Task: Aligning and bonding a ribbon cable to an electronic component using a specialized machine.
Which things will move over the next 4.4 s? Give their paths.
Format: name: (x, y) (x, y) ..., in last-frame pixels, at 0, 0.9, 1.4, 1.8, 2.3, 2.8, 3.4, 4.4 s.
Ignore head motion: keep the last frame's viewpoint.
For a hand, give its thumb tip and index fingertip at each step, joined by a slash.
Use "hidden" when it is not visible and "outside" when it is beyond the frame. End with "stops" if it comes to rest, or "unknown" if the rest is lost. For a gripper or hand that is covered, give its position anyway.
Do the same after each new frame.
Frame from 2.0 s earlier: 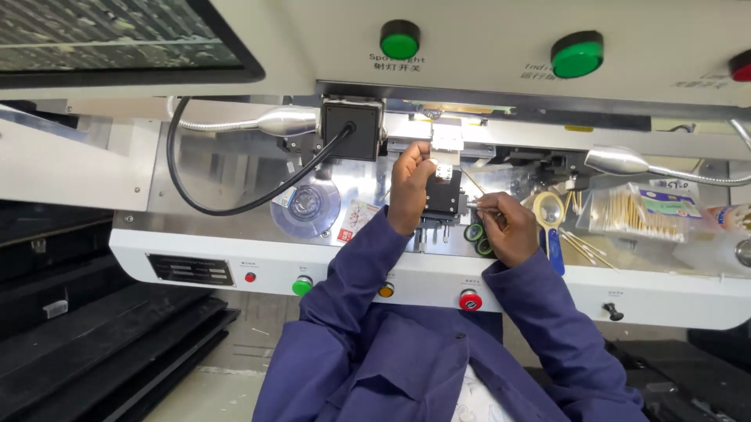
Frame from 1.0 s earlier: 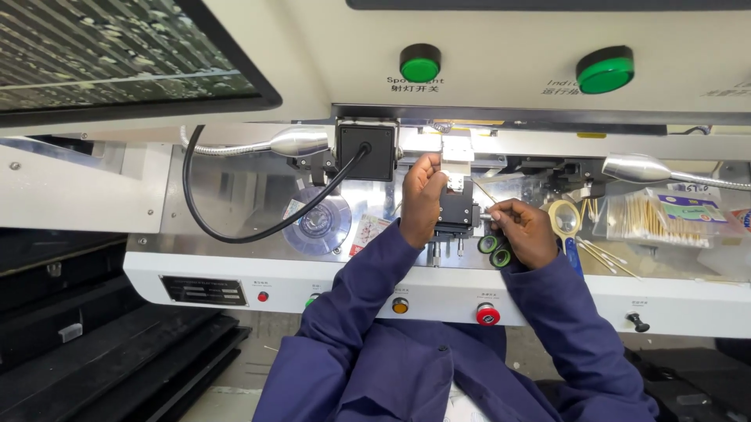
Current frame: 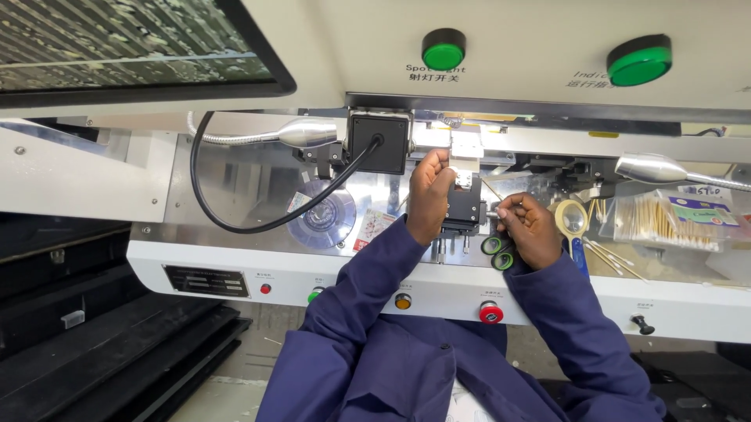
left hand: (453, 174)/(461, 165) (450, 165)/(454, 171) (451, 158)/(449, 180) stops

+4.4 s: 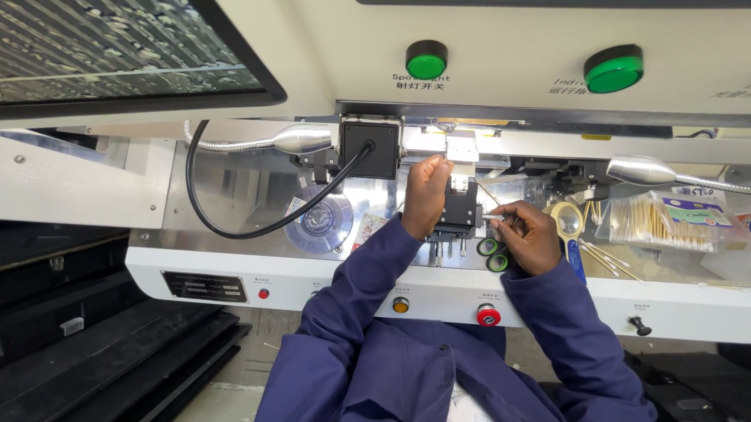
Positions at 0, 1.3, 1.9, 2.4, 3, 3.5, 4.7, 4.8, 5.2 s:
right hand: (493, 222)/(495, 214) (491, 180)/(477, 182) (480, 168)/(470, 175) (449, 277)/(439, 267) (452, 259)/(431, 259) stops

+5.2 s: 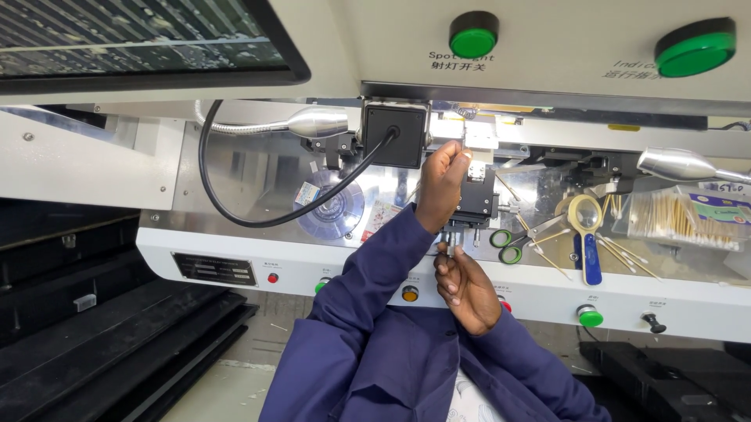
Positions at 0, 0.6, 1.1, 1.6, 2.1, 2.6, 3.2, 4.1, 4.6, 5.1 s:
left hand: (467, 153)/(463, 173) (465, 155)/(461, 173) (466, 155)/(460, 173) (469, 154)/(466, 169) (461, 154)/(471, 159) (464, 155)/(473, 160) (465, 154)/(475, 164) stops
right hand: (456, 250)/(439, 249) (456, 252)/(440, 252) (456, 252)/(438, 252) (462, 261)/(439, 258) (473, 268)/(451, 263) (470, 264)/(450, 259) (463, 254)/(445, 254) (462, 250)/(444, 252) (461, 250)/(443, 251) (499, 254)/(479, 272)

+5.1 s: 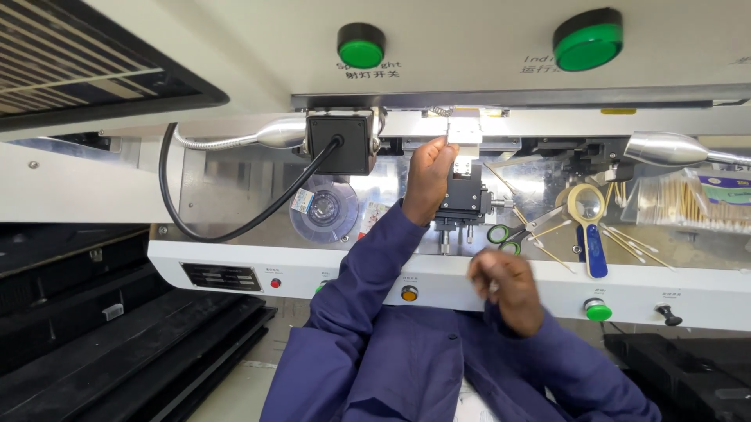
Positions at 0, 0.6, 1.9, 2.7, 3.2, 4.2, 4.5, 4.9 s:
black and silver alignment jig with micrometer knobs: (464, 178) (459, 175) (459, 175) (458, 176) (461, 187) (448, 218) stops
left hand: (450, 147)/(457, 160) (449, 145)/(449, 166) (448, 146)/(444, 167) (449, 145)/(441, 168) (449, 160)/(448, 186) (437, 221)/(446, 222) stops
right hand: (486, 249)/(469, 268) (468, 147)/(466, 167) (470, 150)/(468, 167) (469, 149)/(469, 167) (474, 163)/(474, 185) (466, 215)/(454, 204) (459, 210)/(446, 198) (458, 206)/(446, 196)

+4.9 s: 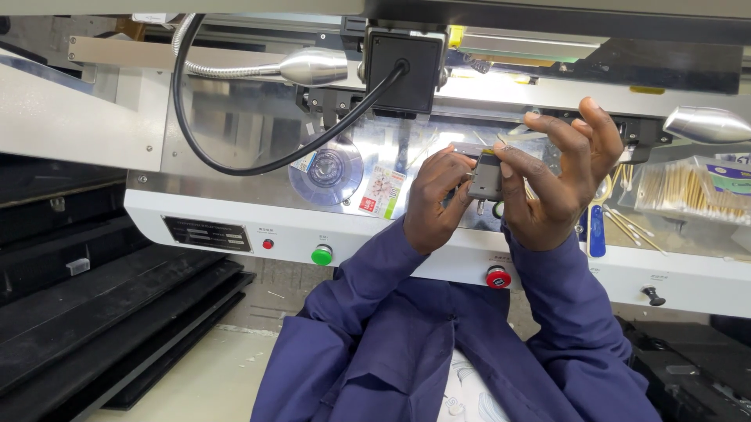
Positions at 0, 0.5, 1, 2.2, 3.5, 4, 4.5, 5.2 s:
right hand: (511, 159)/(494, 150) (509, 160)/(494, 148) (499, 157)/(485, 148) (527, 164)/(515, 151) (509, 159)/(496, 146) (503, 161)/(498, 150) (494, 160)/(490, 147) (527, 167)/(520, 149)

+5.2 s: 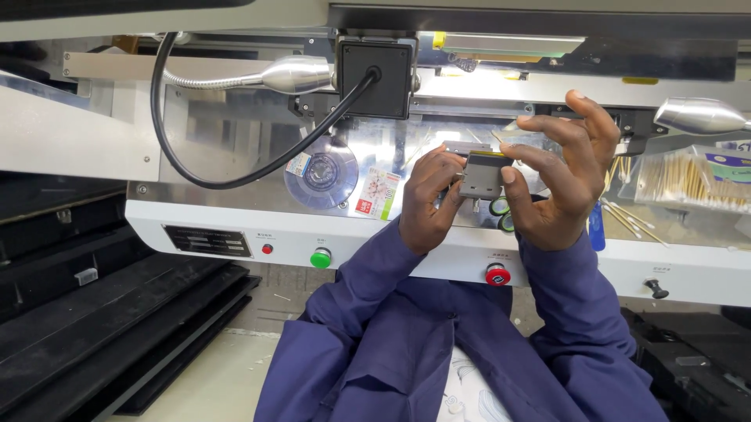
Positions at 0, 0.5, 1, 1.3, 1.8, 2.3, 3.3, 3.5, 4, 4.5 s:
black and silver alignment jig with micrometer knobs: (483, 177) (483, 176) (486, 167) (487, 146) (477, 138) stops
left hand: (463, 180)/(469, 182) (464, 179)/(467, 183) (466, 172)/(466, 182) (468, 143)/(470, 165) (466, 107)/(465, 130) (467, 98)/(461, 123) stops
right hand: (510, 166)/(504, 148) (507, 167)/(505, 145) (538, 164)/(536, 141) (512, 155)/(496, 150) (492, 115)/(490, 123) (488, 107)/(486, 115) stops

